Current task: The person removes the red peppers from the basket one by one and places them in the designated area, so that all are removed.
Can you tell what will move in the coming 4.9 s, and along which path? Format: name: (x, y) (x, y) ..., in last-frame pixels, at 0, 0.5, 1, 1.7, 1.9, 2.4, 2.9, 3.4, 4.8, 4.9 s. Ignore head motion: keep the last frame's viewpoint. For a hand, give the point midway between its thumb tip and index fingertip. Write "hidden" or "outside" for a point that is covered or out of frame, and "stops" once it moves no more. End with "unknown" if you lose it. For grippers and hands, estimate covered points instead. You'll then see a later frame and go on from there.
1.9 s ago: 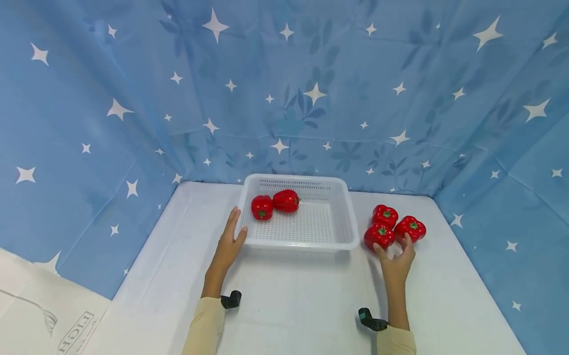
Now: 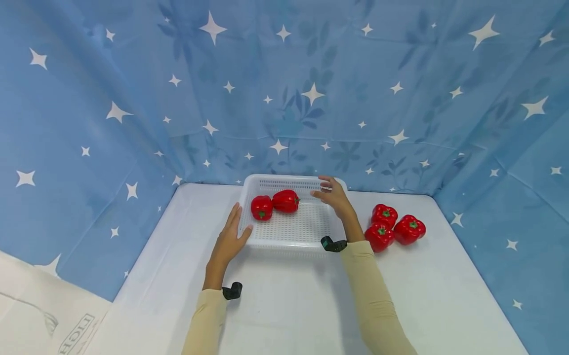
red bell pepper: (285, 201) (285, 201) (285, 201) (285, 201) (286, 201) (287, 200) (291, 199) (299, 191) (318, 187) (319, 187)
right hand: (320, 185) (299, 194) (294, 197) (293, 199) (293, 199) (294, 198) (299, 195) (307, 185) (324, 180) (325, 180)

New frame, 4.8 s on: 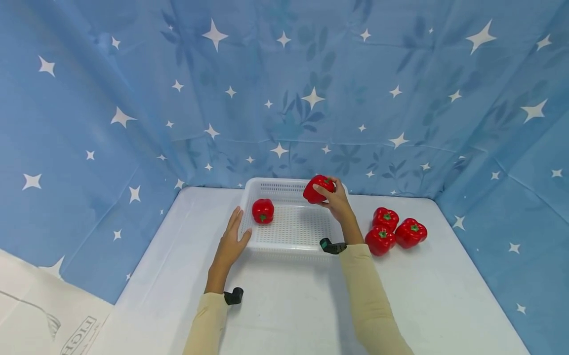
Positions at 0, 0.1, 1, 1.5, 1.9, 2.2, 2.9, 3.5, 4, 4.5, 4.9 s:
red bell pepper: (318, 189) (320, 190) (336, 190) (352, 193) (363, 197) (374, 203) (418, 223) (423, 246) (411, 256) stops
right hand: (325, 183) (326, 183) (343, 183) (362, 187) (374, 193) (385, 199) (429, 220) (434, 244) (424, 253) (422, 252) (420, 251)

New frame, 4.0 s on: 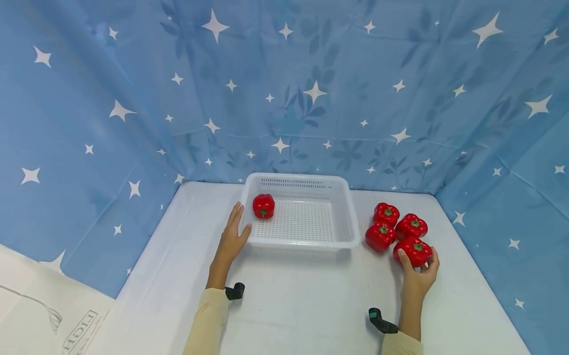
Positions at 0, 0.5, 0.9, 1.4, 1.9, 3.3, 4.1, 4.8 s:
right hand: (425, 249) (423, 248) (420, 247) (419, 252) (419, 251) (425, 252) (441, 228) (380, 195)

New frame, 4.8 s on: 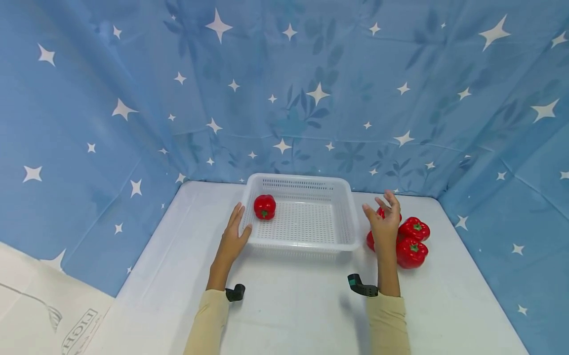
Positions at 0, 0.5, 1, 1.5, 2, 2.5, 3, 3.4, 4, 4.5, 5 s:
right hand: (382, 198) (347, 192) (322, 190) (301, 192) (286, 199) (278, 203) (273, 203) (271, 203) (269, 202) (273, 203) (279, 201)

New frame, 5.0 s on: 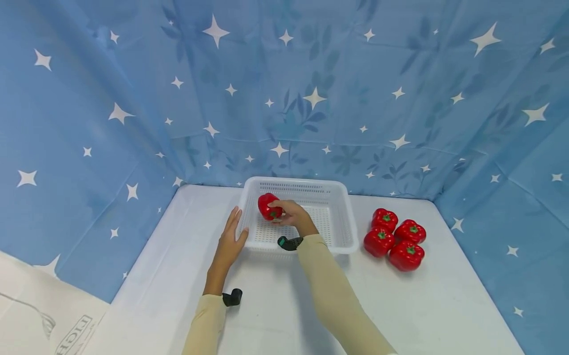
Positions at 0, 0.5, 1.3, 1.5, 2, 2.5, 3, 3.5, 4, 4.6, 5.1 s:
red bell pepper: (270, 207) (276, 205) (286, 194) (289, 193) (305, 192) (315, 196) (325, 204) (337, 215) (350, 222) (375, 235) (383, 253)
right hand: (276, 204) (281, 200) (297, 188) (301, 188) (315, 183) (326, 189) (334, 198) (346, 209) (359, 217) (386, 230) (392, 250)

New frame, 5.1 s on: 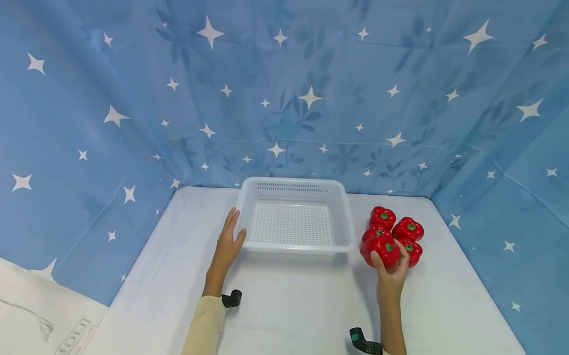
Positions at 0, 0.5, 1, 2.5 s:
red bell pepper: (380, 251) (383, 263) stops
right hand: (389, 248) (388, 259) (392, 263) (393, 266)

